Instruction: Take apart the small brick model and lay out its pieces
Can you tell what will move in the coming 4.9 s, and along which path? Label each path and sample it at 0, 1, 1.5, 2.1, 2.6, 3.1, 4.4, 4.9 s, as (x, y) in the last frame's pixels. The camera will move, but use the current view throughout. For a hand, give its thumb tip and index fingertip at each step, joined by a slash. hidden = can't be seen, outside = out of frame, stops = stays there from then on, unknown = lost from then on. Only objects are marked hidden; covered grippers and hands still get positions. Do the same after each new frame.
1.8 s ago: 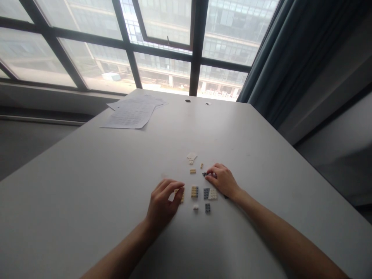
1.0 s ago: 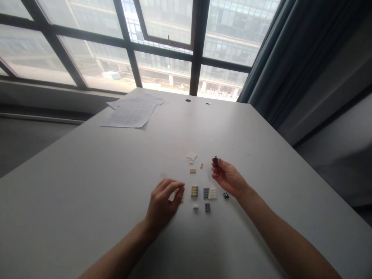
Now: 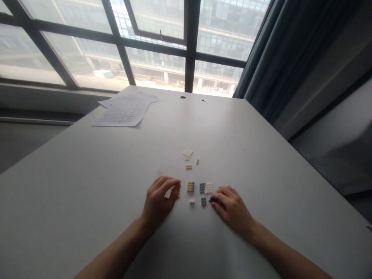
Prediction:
narrow tan brick: (198, 161) (197, 162) (212, 160) (216, 166) (218, 185) (216, 214) stops
small tan plate: (188, 167) (188, 167) (188, 167) (187, 165) (195, 182) (210, 214) stops
left hand: (177, 186)/(180, 185) (176, 186)/(179, 185) (179, 175)/(189, 168) (188, 166)/(190, 168) (196, 187)/(198, 184) (208, 217)/(209, 218) (189, 177)/(191, 172) (187, 159)/(187, 158)
right hand: (214, 203)/(211, 200) (197, 164)/(196, 161) (215, 160)/(210, 161) (220, 165)/(215, 166) (220, 190)/(215, 187) (219, 219)/(215, 212) (218, 216)/(216, 208) (220, 215)/(215, 208)

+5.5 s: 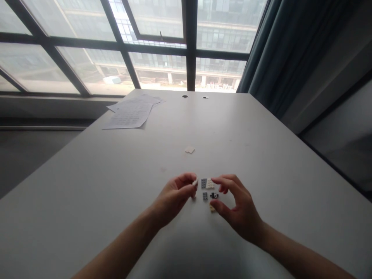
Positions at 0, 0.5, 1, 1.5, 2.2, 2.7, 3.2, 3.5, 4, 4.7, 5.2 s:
white arched brick piece: (195, 182) (205, 212) stops
smooth white tile: (188, 150) (188, 150) (188, 150) (186, 150) (183, 196) (192, 214) stops
smooth white tile: (192, 150) (192, 150) (192, 150) (190, 150) (208, 194) (197, 214) stops
large tan plate: (178, 186) (178, 186) (178, 186) (178, 186) (178, 186) (178, 186) (178, 186) (178, 187) (178, 188) (220, 156) (221, 158)
left hand: (198, 188)/(197, 185) (203, 220)/(205, 211) (184, 154)/(188, 145) (186, 153)/(189, 149) (185, 200)/(184, 191) (196, 221)/(194, 210) (177, 195)/(177, 178) (180, 194)/(183, 181) (179, 193)/(183, 183) (222, 160)/(224, 152) (223, 162)/(224, 151)
right hand: (217, 199)/(216, 181) (225, 189)/(223, 180) (219, 171)/(218, 162) (190, 153)/(191, 150) (208, 199)/(204, 190) (198, 219)/(196, 211) (226, 189)/(223, 181) (229, 189)/(225, 181) stops

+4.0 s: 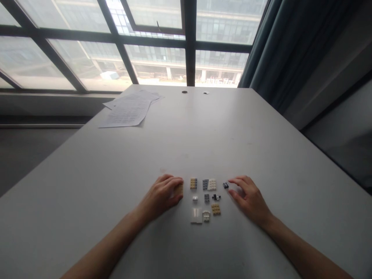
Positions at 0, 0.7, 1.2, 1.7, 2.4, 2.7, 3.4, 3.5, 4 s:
large tan plate: (178, 189) (222, 155) stops
tan and grey brick: (194, 184) (194, 184) (194, 184) (194, 184) (219, 160) (234, 157) stops
left hand: (179, 194)/(183, 184) (224, 159)/(226, 151) (225, 162)/(226, 150) (178, 182)/(180, 174) (173, 186)/(175, 181) stops
right hand: (232, 189)/(228, 183) (232, 188)/(228, 182) (231, 188)/(228, 183) (223, 189)/(220, 179) (217, 165)/(214, 158) (234, 161)/(230, 156) (237, 162)/(233, 152) (236, 161)/(233, 153) (234, 167)/(231, 156)

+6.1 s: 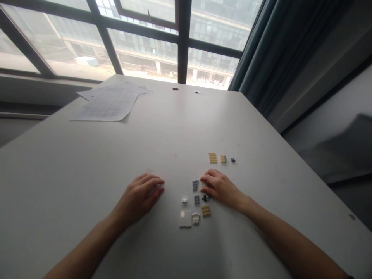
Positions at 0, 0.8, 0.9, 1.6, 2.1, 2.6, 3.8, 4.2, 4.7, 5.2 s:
dark cross-shaped brick piece: (205, 198) (205, 198) (205, 198) (205, 198) (205, 198) (205, 198) (205, 197) (206, 197) (231, 181) (231, 181)
white studded plate: (203, 185) (231, 171) stops
grey wedge plate: (195, 185) (195, 185) (195, 185) (196, 182) (219, 171) stops
small white brick: (184, 201) (184, 201) (184, 201) hidden hidden hidden (185, 199) (193, 184) (217, 179) (219, 181)
left hand: (162, 189)/(164, 185) (166, 190)/(168, 184) (173, 191)/(176, 184) (196, 188)/(198, 182) (221, 176)/(219, 172) (224, 174)/(223, 166) (184, 200)/(184, 201) (192, 184)/(190, 185) (214, 179)/(213, 180) (212, 183)/(212, 179)
right hand: (202, 189)/(201, 184) (230, 174)/(229, 169) (230, 174)/(229, 169) (230, 174)/(227, 170) (227, 174)/(225, 169) (228, 173)/(225, 166) (207, 202)/(203, 197) (209, 199)/(205, 196) (233, 183)/(229, 181) (234, 184)/(230, 179)

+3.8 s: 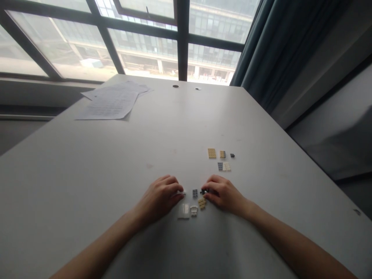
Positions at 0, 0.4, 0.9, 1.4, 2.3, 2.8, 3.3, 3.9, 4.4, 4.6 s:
dark cross-shaped brick piece: (203, 191) (204, 191) (229, 176) stops
narrow tan brick: (204, 203) (204, 203) (204, 203) (204, 203) (204, 203) (203, 204) (207, 204) (235, 187) stops
small tan plate: (201, 204) (201, 204) (201, 204) (201, 204) (201, 204) (200, 204) (204, 203) (232, 186) stops
small white brick: (183, 193) (190, 179) (214, 174) (217, 176) stops
small grey rectangular plate: (195, 193) (195, 193) (195, 193) (195, 193) (195, 193) (195, 192) (198, 188) (224, 185) stops
left hand: (183, 194)/(182, 195) (190, 178)/(188, 179) (213, 174)/(212, 175) (210, 178)/(210, 174) (195, 197)/(196, 190) (195, 195)/(196, 190) (198, 192)/(199, 187) (224, 190)/(223, 183) (183, 190)/(183, 184) (178, 204)/(181, 194)
right hand: (205, 196)/(202, 191) (207, 193)/(203, 190) (231, 177)/(227, 176) (232, 179)/(228, 174) (207, 209)/(205, 193) (203, 208)/(201, 200) (208, 206)/(206, 201) (235, 190)/(232, 183) (236, 189)/(232, 183) (235, 192)/(231, 184)

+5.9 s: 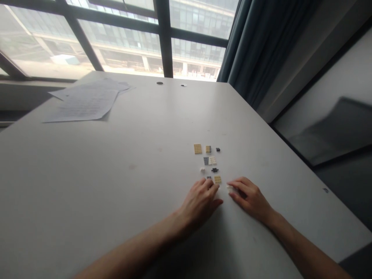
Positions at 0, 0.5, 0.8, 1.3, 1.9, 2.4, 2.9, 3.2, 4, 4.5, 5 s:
large tan plate: (198, 149) (198, 149) (198, 149) (198, 149) hidden hidden hidden hidden hidden (79, 172) (44, 189)
small grey rectangular plate: (209, 178) (209, 178) (209, 178) (209, 178) (209, 178) (164, 193) (116, 208) (119, 210) (98, 201) (99, 184) (99, 184)
left hand: (221, 201)/(220, 191) (8, 263)/(31, 190) outside/(153, 219) (142, 256)/(152, 214) (213, 157)/(214, 148) (147, 199)/(142, 168) (110, 207)/(101, 176) (102, 187)/(89, 167) (100, 184)/(95, 166) (83, 184)/(74, 165) (59, 260)/(47, 186)
right hand: (233, 193)/(228, 185) (262, 194)/(239, 161) outside/(162, 226) (182, 249)/(177, 224) (201, 179)/(215, 154) (138, 197)/(131, 162) (105, 196)/(113, 169) (97, 177)/(104, 158) (96, 211)/(108, 175) (114, 192)/(111, 175) (220, 193)/(210, 161)

